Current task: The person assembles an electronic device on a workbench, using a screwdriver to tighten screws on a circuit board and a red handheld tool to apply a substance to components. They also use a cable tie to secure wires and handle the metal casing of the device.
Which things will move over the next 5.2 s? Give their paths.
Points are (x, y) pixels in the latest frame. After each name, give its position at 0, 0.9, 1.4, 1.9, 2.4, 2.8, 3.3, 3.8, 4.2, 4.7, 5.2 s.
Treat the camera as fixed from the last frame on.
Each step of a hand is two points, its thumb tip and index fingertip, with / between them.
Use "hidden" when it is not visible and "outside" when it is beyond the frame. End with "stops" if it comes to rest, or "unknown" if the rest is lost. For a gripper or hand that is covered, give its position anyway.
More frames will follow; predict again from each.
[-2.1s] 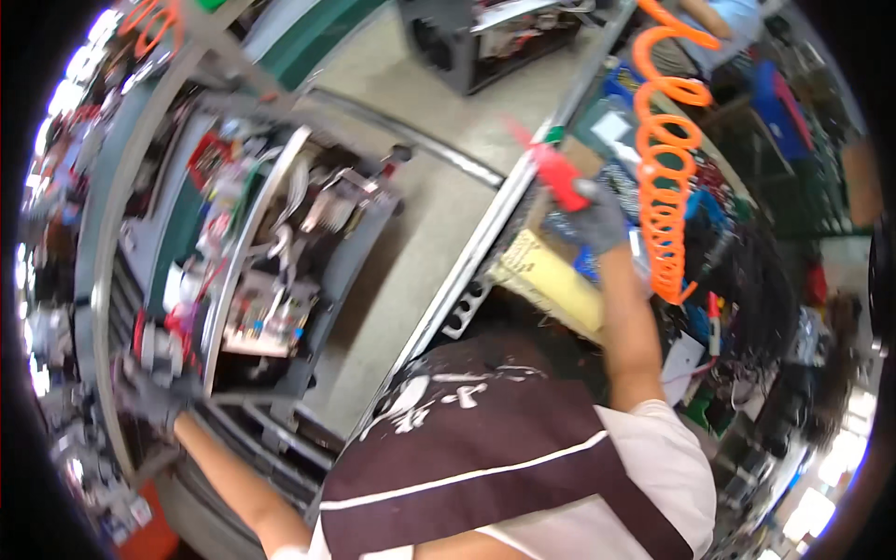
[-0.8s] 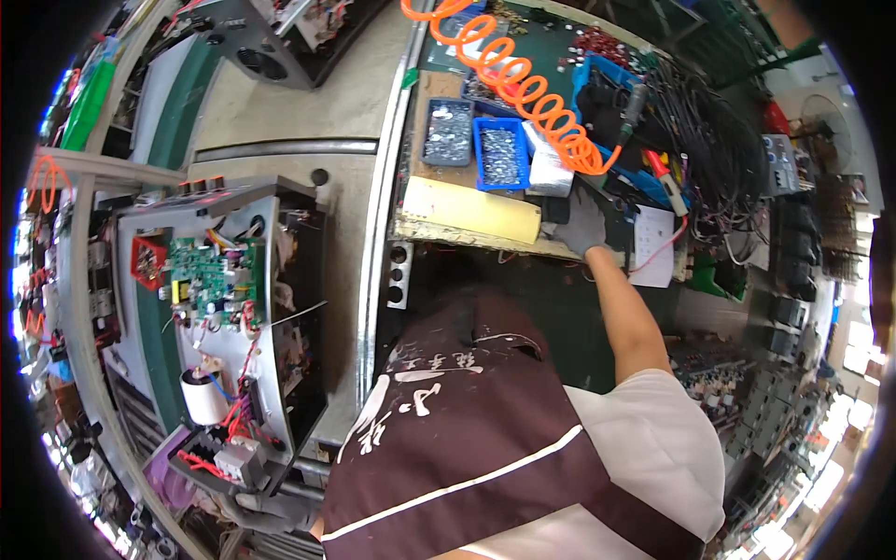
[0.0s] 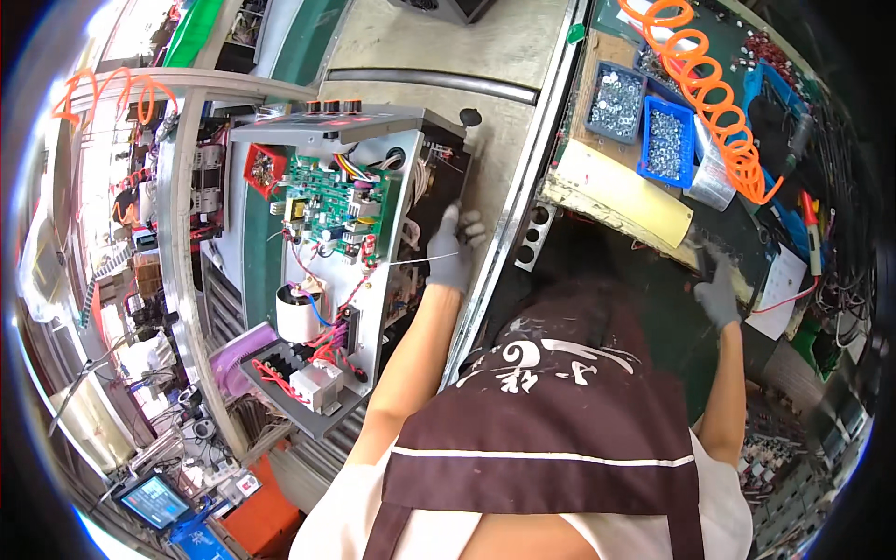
black-handled wire cutters: (706, 260) (460, 170) (450, 175) (489, 211) (416, 258) (414, 258) (426, 247) (357, 211) (379, 201) (366, 199) (354, 202)
white cable tie ends: (424, 259) (424, 259) (424, 259) (424, 259) (402, 306) (411, 309) (330, 386) (294, 153) (308, 145) (327, 137) (334, 133)
left hand: (452, 208)/(465, 204) (437, 183)/(443, 185) (439, 185)/(446, 190) (465, 249)/(482, 254) (399, 289)/(409, 285) (405, 290)/(419, 284) (345, 379)/(361, 368) (305, 174)/(313, 169) (379, 122)/(382, 126) (334, 149)/(340, 149) (327, 155)/(331, 145)
right hand: (697, 283)/(706, 253) (469, 192)/(473, 166) (463, 199)/(463, 173) (500, 228)/(501, 198) (449, 263)/(424, 232) (448, 262)/(417, 237) (453, 264)/(426, 228) (339, 217)/(365, 201) (349, 220)/(389, 166) (349, 236)/(389, 153) (350, 233)/(383, 178)

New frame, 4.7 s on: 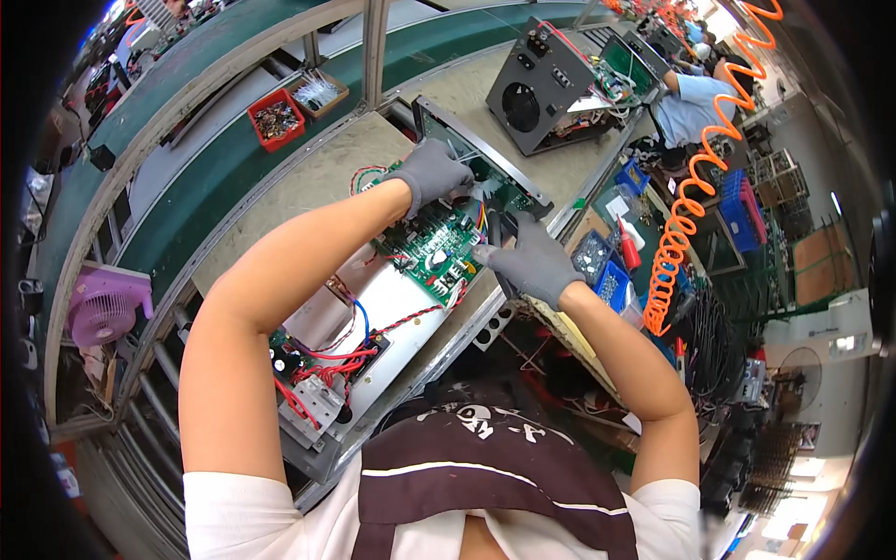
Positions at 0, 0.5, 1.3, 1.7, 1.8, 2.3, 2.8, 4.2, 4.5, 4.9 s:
black-handled wire cutters: (500, 235) (471, 237) (326, 219) (310, 216) (304, 217) (345, 125) (364, 183) (338, 151) (396, 197) (468, 255)
white cable tie ends: (462, 162) (485, 169) hidden hidden hidden hidden (356, 219) (253, 208) (141, 460) (303, 472)
left hand: (466, 177)/(454, 178) (476, 179)/(463, 172) (321, 212)/(320, 214) (318, 227)/(319, 231) (319, 226)/(319, 233) (299, 206)/(279, 219) (362, 228)/(358, 239) (241, 214)/(242, 220) (138, 445)/(151, 441) (298, 468)/(305, 465)
right hand: (480, 253)/(518, 215) (467, 250)/(509, 228) (389, 212)/(376, 178) (369, 208)/(369, 186) (365, 206)/(366, 187) (397, 122)/(378, 128) (411, 188)/(386, 203) (378, 153)/(352, 158) (428, 96)/(405, 86) (540, 115)/(533, 104)

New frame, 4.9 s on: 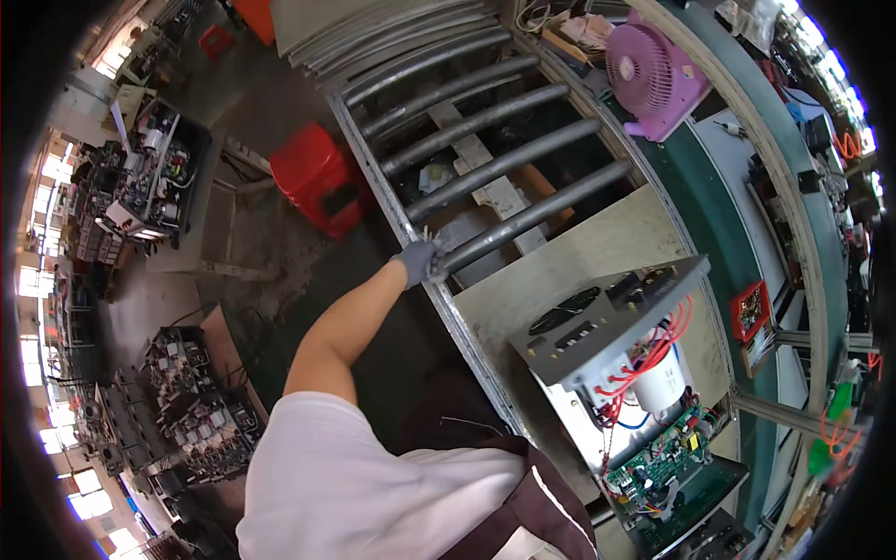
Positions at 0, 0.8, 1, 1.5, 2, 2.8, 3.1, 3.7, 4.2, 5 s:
black-handled wire cutters: (625, 490) outside outside outside outside hidden hidden hidden hidden hidden
open grey welding machine: (630, 392) (630, 392) (627, 402) (629, 388) (632, 392) (627, 373) (638, 394) (617, 336) (584, 293) (648, 301)
left hand: (440, 239)/(441, 249) (465, 188)/(488, 195) (565, 251)/(595, 224) (611, 264)/(617, 230) (609, 286)/(625, 260) (559, 309)/(583, 295) (549, 217)/(537, 178) (487, 73)/(451, 66) (452, 71)/(419, 72) (570, 167)/(590, 193)
right hand: (689, 538)/(696, 532) (487, 548)/(493, 541) (446, 548)/(462, 556) (462, 543)/(469, 547) (556, 511)/(574, 510) (619, 497)/(634, 498) (605, 478)/(621, 482) (587, 442)/(604, 437) (573, 405)/(583, 401) (717, 393)/(723, 385)

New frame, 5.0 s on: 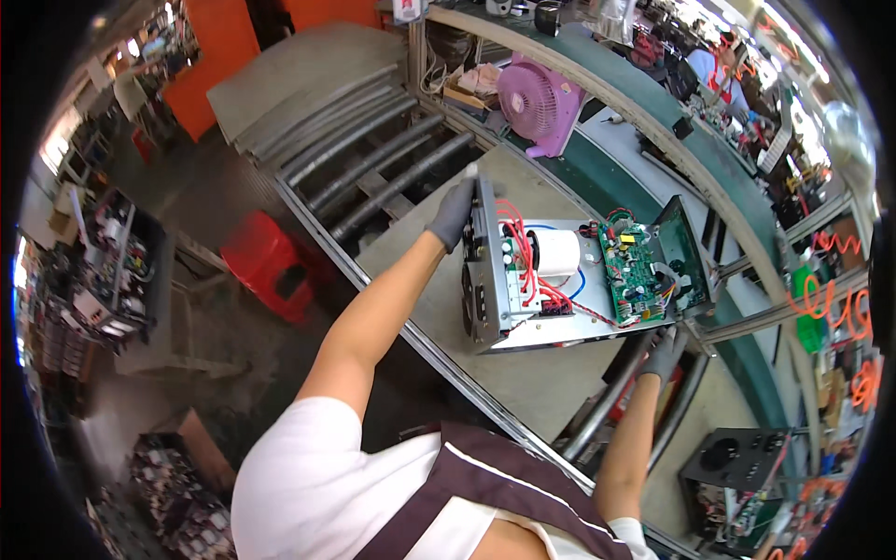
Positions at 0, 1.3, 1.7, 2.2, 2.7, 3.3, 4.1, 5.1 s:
open grey welding machine: (577, 273) (627, 332) (650, 343) (653, 331) (653, 331) (653, 331) (653, 331) (642, 328)
small white barcode sticker: hidden hidden hidden hidden (725, 157) (721, 150) (638, 151) hidden
left hand: (464, 167)/(487, 186) (542, 313)/(556, 328) (573, 348)/(575, 369) (737, 121)/(735, 112) (730, 137)/(729, 146) (722, 139)/(723, 148) (442, 307)/(440, 308) (606, 391)/(630, 366)
right hand: (675, 322)/(679, 317) (655, 439)/(655, 425) (668, 462)/(674, 448) (744, 358)/(748, 347) (732, 167)/(737, 157) (724, 157)/(727, 148) (641, 151)/(640, 147) (757, 425)/(766, 404)

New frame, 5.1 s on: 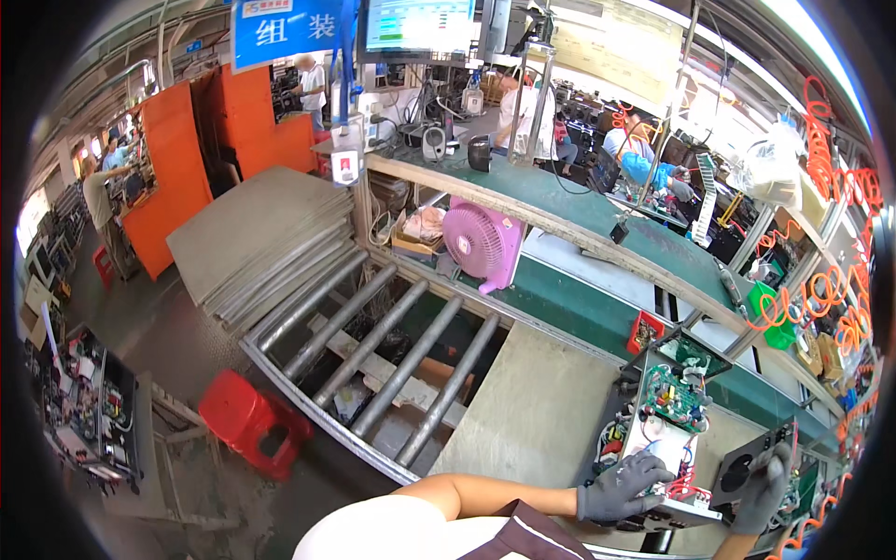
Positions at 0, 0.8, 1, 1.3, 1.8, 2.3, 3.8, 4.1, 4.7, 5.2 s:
open grey welding machine: (658, 434) (674, 456) (674, 454) (674, 453) (677, 451) (669, 473) (657, 467) (657, 467) (657, 467) (671, 455)
small clear plastic pouch: hidden hidden hidden hidden hidden hidden outside outside (682, 559) (695, 514)
left hand: (655, 496)/(667, 471) (670, 509)/(683, 491) (669, 507)/(680, 490) (669, 508)/(680, 491) (678, 505)/(675, 492) (681, 496)/(675, 483) outside outside (584, 516)/(569, 500) (599, 500)/(597, 487)
right hand: (774, 459)/(775, 442) (679, 507)/(681, 512) (678, 505)/(679, 511) (680, 504)/(680, 511) (681, 505)/(682, 511) outside outside outside outside/(712, 542) (712, 517)/(728, 500)

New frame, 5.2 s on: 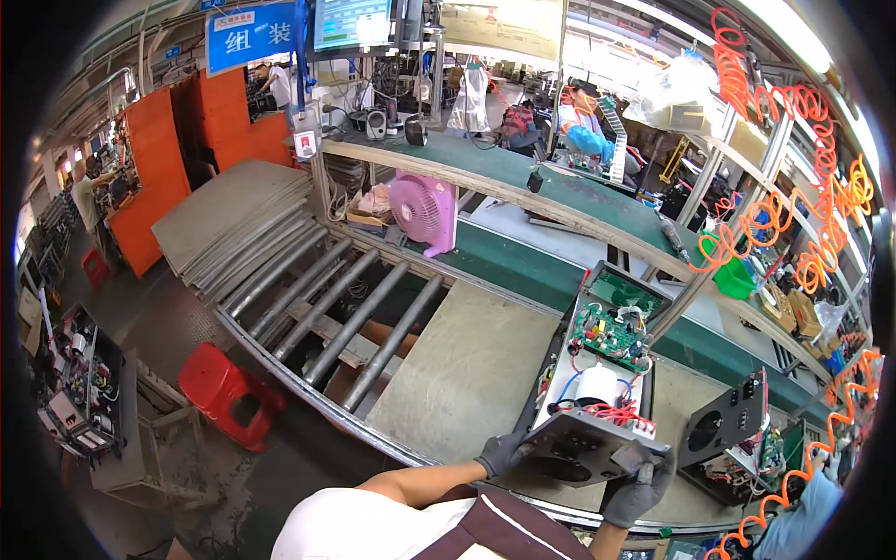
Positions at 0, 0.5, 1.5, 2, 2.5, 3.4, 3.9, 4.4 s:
open grey welding machine: (599, 392) (625, 362) (623, 358) (606, 374) (584, 417) stops
small clear plastic pouch: (633, 458) (663, 381) (647, 360) (615, 415) hidden hidden hidden hidden
black power cable: hidden hidden hidden hidden hidden hidden outside (447, 350)
left hand: (532, 443)/(533, 432) (577, 354)/(563, 368) (578, 349)/(560, 367) (532, 393)/(531, 391) (517, 427)/(517, 418) (507, 411)/(496, 384) (507, 523)/(498, 535) (496, 494)/(540, 541)
right hand: (653, 461)/(672, 444) (676, 393)/(697, 379) (659, 368)/(690, 359) (575, 441)/(610, 416) unknown

